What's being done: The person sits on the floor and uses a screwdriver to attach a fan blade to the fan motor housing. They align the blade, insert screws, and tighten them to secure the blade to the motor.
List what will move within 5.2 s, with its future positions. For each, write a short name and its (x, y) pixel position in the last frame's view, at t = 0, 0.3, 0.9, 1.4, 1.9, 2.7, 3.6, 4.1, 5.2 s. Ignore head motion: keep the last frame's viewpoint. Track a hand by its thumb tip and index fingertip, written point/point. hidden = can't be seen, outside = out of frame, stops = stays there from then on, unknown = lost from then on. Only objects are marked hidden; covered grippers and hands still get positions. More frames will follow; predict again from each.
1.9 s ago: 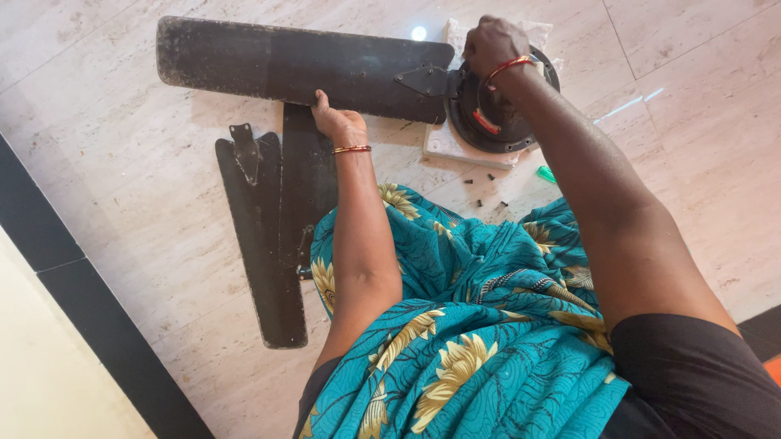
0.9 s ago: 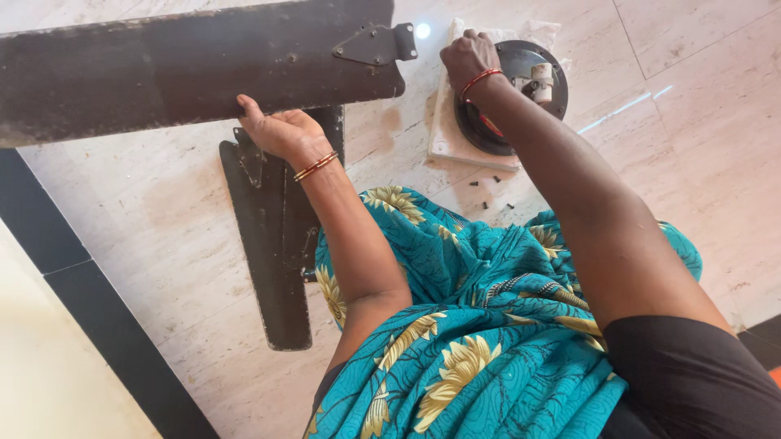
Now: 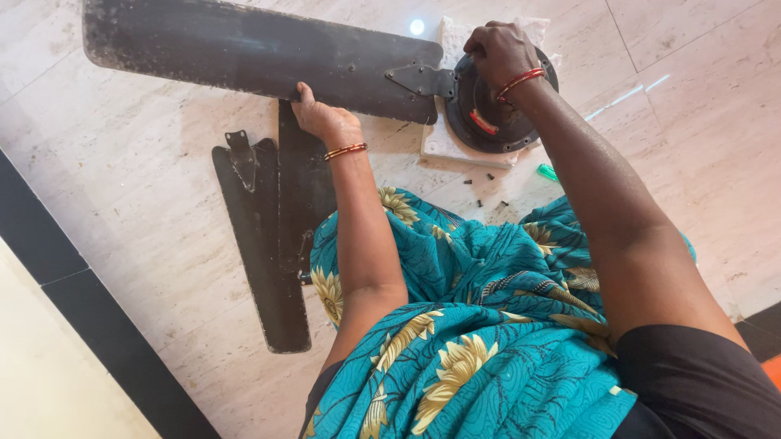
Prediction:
right hand: (477, 49)/(470, 47) (472, 60)/(466, 55) (467, 70)/(460, 70) (458, 75)/(455, 77) (461, 76)/(454, 75) (462, 77)/(451, 71) (458, 73)/(453, 74) (459, 80)/(456, 77) (450, 80)/(461, 73)

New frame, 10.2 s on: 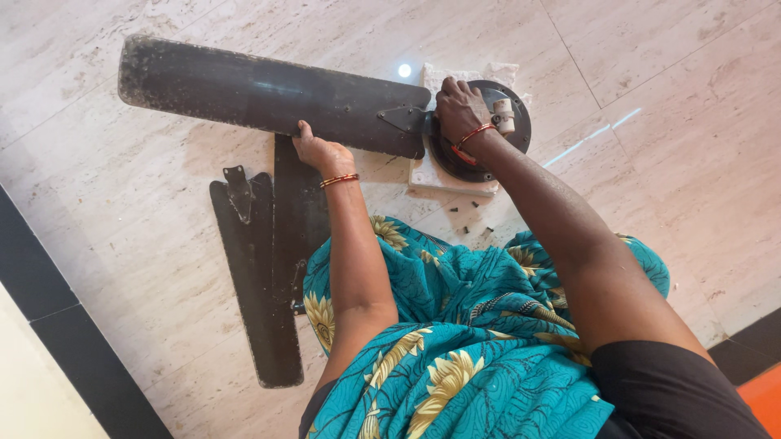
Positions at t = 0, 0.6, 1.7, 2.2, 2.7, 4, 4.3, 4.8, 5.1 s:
right hand: (439, 114)/(441, 107) (437, 115)/(439, 104) (439, 114)/(440, 104) (438, 115)/(439, 104) (435, 117)/(437, 105) (462, 222)/(457, 215) (466, 223)/(461, 216) (468, 209)/(465, 202) (458, 148)/(451, 144)

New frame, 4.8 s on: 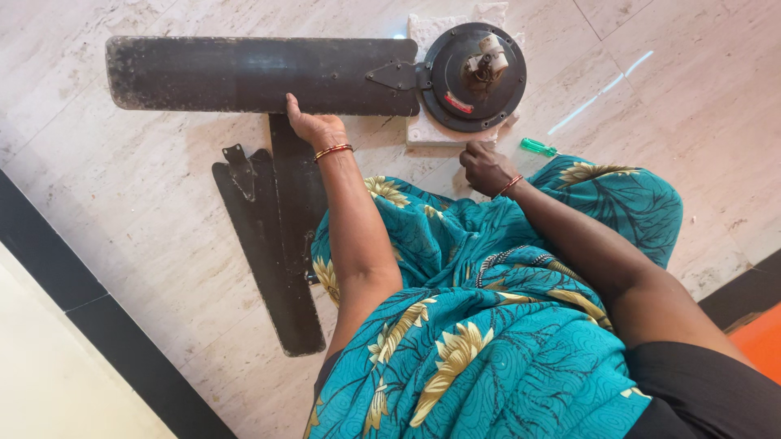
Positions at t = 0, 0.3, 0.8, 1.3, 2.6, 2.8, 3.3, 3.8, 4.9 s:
right hand: (470, 170)/(466, 163) (452, 105)/(445, 101) (435, 75)/(432, 72) (432, 80)/(428, 75) (427, 88)/(429, 86) (432, 87)/(425, 87) (433, 80)/(424, 82) stops

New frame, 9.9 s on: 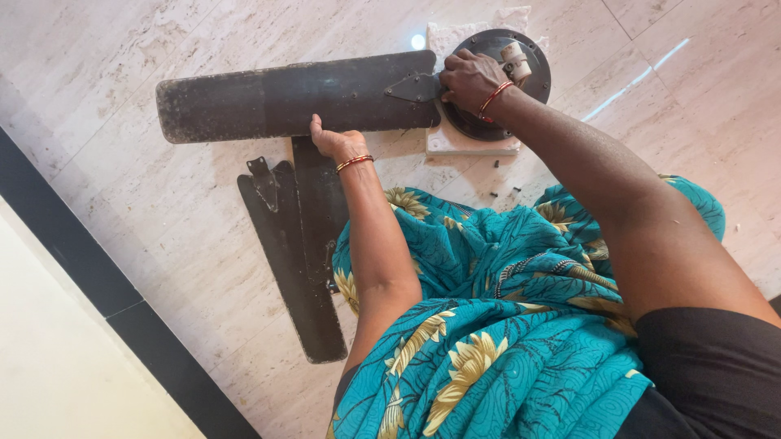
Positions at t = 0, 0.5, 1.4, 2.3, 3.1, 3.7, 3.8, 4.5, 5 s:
right hand: (444, 98)/(447, 85) (451, 97)/(449, 86) (448, 90)/(445, 90) (440, 96)/(438, 91) (452, 91)/(440, 92) (448, 91)/(438, 87) (442, 94)/(439, 89) (446, 83)/(448, 78) (450, 92)/(451, 89)

